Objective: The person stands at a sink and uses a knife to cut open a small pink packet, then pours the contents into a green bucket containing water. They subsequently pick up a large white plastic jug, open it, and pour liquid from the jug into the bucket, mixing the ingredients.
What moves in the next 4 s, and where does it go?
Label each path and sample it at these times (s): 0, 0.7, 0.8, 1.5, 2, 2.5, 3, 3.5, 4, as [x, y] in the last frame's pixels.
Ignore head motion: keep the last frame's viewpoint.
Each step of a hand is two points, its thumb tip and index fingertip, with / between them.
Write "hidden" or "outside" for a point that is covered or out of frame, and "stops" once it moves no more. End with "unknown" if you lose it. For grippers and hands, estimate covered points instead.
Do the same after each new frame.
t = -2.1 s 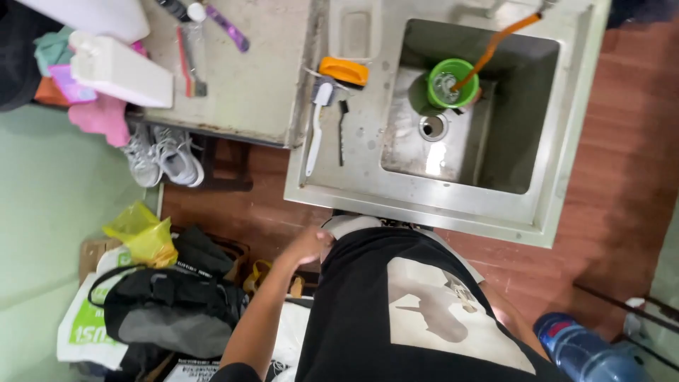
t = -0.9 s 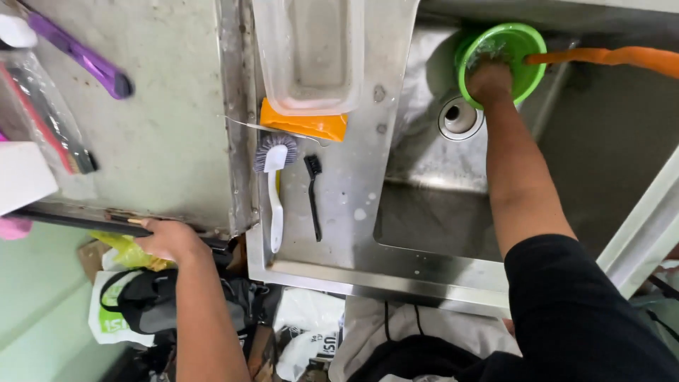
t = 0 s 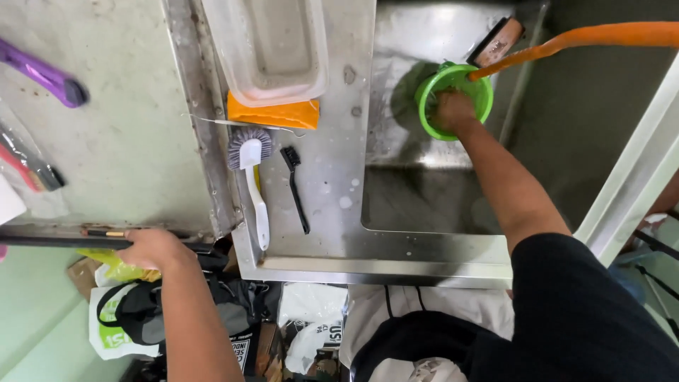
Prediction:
green plastic bucket: [455, 102] [450, 108] [452, 105] [450, 110] [450, 110] [450, 110] [445, 108] [451, 107] [438, 127]
white-handled scrub brush: [254, 183] [254, 183] [254, 183] [254, 169] [255, 169] [254, 181] stops
small black brush: [295, 188] [295, 188] [295, 188] [270, 167] [272, 169] [276, 178] stops
left hand: [144, 246]/[128, 244] [125, 237]/[114, 248] [107, 248]/[82, 271] [261, 212]/[254, 217] [261, 215]/[253, 224] [206, 228]/[193, 225] [129, 221]/[79, 243] [136, 217]/[90, 222] [137, 217]/[100, 215]
right hand: [427, 109]/[435, 108] [460, 102]/[449, 100] [443, 84]/[434, 84] [287, 263]/[274, 240] [365, 180]/[378, 148] [418, 282]/[408, 244] [427, 117]/[431, 98] [424, 114]/[437, 120] [415, 130]/[425, 129]

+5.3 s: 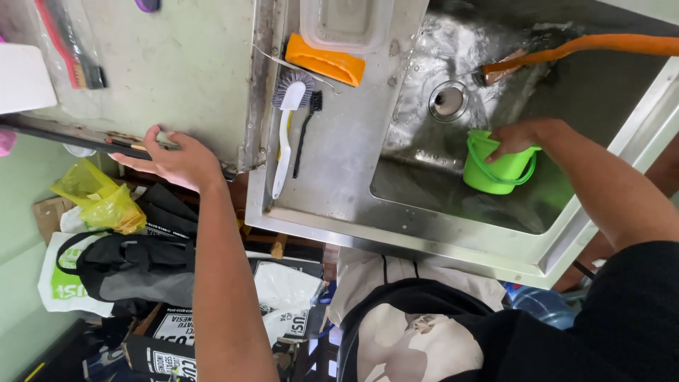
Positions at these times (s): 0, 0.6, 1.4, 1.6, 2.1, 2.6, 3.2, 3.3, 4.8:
green plastic bucket: [499, 162] [462, 68] [481, 59] [474, 64] [470, 64] [459, 69] [450, 74] stops
right hand: [487, 162]/[491, 149] [445, 93]/[455, 94] [451, 70]/[471, 52] [450, 66]/[454, 72] [448, 64]/[447, 47] [434, 80]/[438, 55] [433, 66]/[435, 64] [431, 64]/[431, 69] [491, 61]/[499, 54]

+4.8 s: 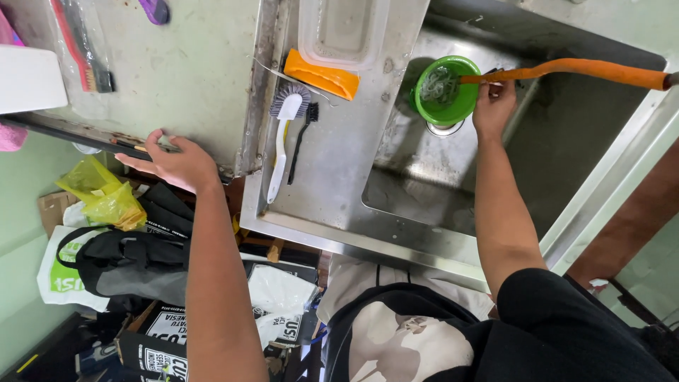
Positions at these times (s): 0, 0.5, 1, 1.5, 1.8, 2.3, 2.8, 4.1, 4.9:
green plastic bucket: [447, 91] [447, 91] [447, 91] [441, 101] [433, 143] [386, 178] [395, 172] stops
pink cloth: [11, 136] [11, 136] [11, 136] [11, 136] [11, 136] [11, 136] [11, 136] outside outside
orange faucet hose: [557, 66] [574, 85] [575, 89] [532, 74] stops
left hand: [171, 141]/[164, 131] [171, 141]/[164, 132] [171, 140]/[165, 132] [171, 145]/[162, 135] [160, 151]/[144, 140] [88, 37]/[95, 38] [25, 130]/[49, 136] outside outside
right hand: [486, 78]/[494, 71] [524, 82]/[522, 81] [525, 91]/[521, 93] [447, 123]/[465, 118] [452, 155]/[466, 139] [363, 239]/[381, 211] [368, 254]/[384, 237] [360, 244]/[367, 233] [217, 154]/[216, 142]

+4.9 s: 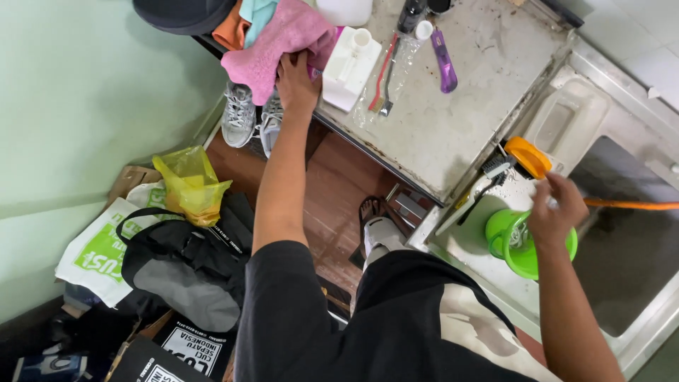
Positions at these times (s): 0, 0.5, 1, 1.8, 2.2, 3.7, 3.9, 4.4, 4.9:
purple utility knife: [442, 58] [443, 49] [442, 82] [439, 140] [462, 130] [410, 163] [410, 168] [411, 178] [409, 187]
small pink packet: hidden hidden [321, 63] [380, 171] [408, 174] [406, 167] [403, 169] [398, 169] [395, 177]
small pink packet: hidden hidden [332, 43] [421, 176] [445, 156] [424, 144] [422, 144] [418, 147] [419, 158]
pink cloth: [276, 48] [276, 46] [276, 44] [290, 66] stops
left hand: [313, 74]/[304, 53] [330, 73]/[307, 59] [305, 68]/[306, 62] [366, 137]/[369, 129] [414, 160]/[419, 150] [405, 157]/[407, 156] [403, 156]/[405, 155] [399, 156]/[401, 153] [397, 162]/[398, 158]
right hand: [545, 179]/[545, 172] [426, 83]/[432, 70] [442, 102]/[454, 89] [439, 165]/[429, 157] [447, 152]/[456, 150] [422, 180]/[428, 189] [422, 186]/[427, 194] [422, 195]/[428, 201] [422, 203]/[427, 212]

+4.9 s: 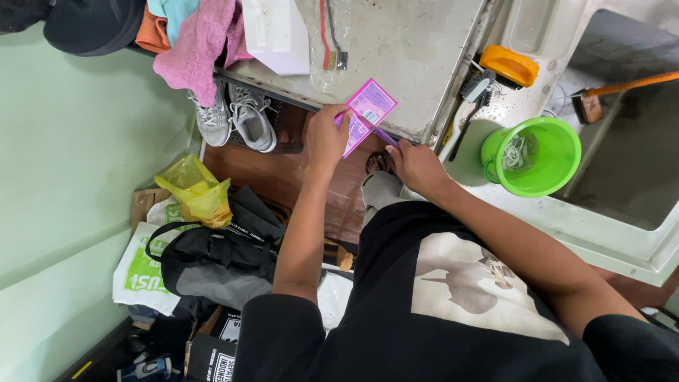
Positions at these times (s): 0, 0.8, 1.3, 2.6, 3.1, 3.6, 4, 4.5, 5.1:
purple utility knife: [382, 135] [391, 142] [399, 141] [387, 95] [380, 96] [405, 57] [454, 49] [466, 45] [388, 127]
small pink packet: [353, 132] [353, 134] [352, 133] [361, 135] [357, 143] [371, 146] [376, 139] [372, 125] [347, 134]
small pink packet: [372, 103] [370, 103] [368, 103] [371, 102] [361, 111] [405, 120] [424, 119] [421, 110] [357, 105]
left hand: [351, 115]/[351, 110] [349, 117]/[347, 112] [349, 119]/[347, 114] [359, 128]/[360, 122] [355, 137]/[356, 133] [377, 136]/[376, 131] [390, 137]/[389, 124] [385, 118]/[384, 116] [349, 126]/[344, 124]
right hand: [391, 150]/[402, 157] [399, 158]/[415, 166] [405, 157]/[418, 165] [382, 127]/[401, 129] [372, 118]/[392, 119] [404, 86]/[399, 97] [430, 87]/[428, 93] [433, 76]/[431, 86] [397, 140]/[395, 133]

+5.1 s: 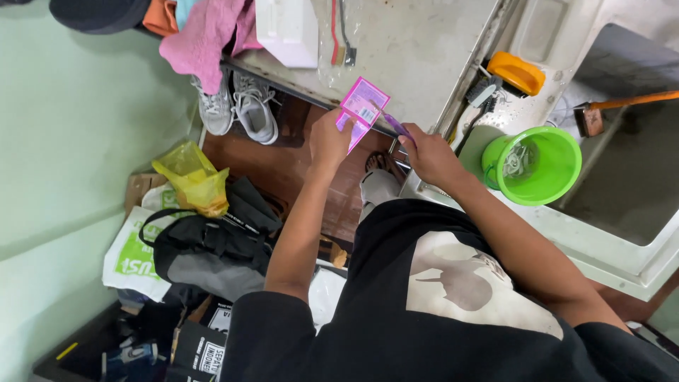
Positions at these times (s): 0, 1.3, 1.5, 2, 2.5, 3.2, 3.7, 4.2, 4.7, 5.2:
purple utility knife: [395, 125] [380, 135] [380, 135] [385, 138] [392, 142] [368, 109] [365, 109] [348, 87] [477, 102] [633, 203]
small pink packet: [353, 129] [351, 133] [351, 133] [352, 134] [351, 134] [346, 139] [347, 149] [304, 161] [423, 140] [592, 163]
small pink packet: [365, 101] [363, 101] [363, 100] [364, 101] [364, 102] [371, 102] [371, 102] [350, 82] [337, 73] [337, 73]
left hand: [356, 121]/[351, 120] [353, 122]/[348, 121] [352, 123]/[348, 120] [352, 124]/[347, 120] [352, 123]/[347, 119] [347, 134]/[346, 130] [343, 143]/[342, 141] [295, 161]/[296, 158] [427, 137]/[420, 129] [602, 158]/[601, 153]
right hand: [403, 139]/[401, 132] [394, 150]/[392, 141] [396, 149]/[394, 143] [401, 153]/[399, 147] [410, 159]/[406, 151] [366, 132]/[386, 126] [360, 126]/[380, 125] [347, 100]/[357, 100] [436, 127]/[447, 116] [628, 221]/[644, 189]

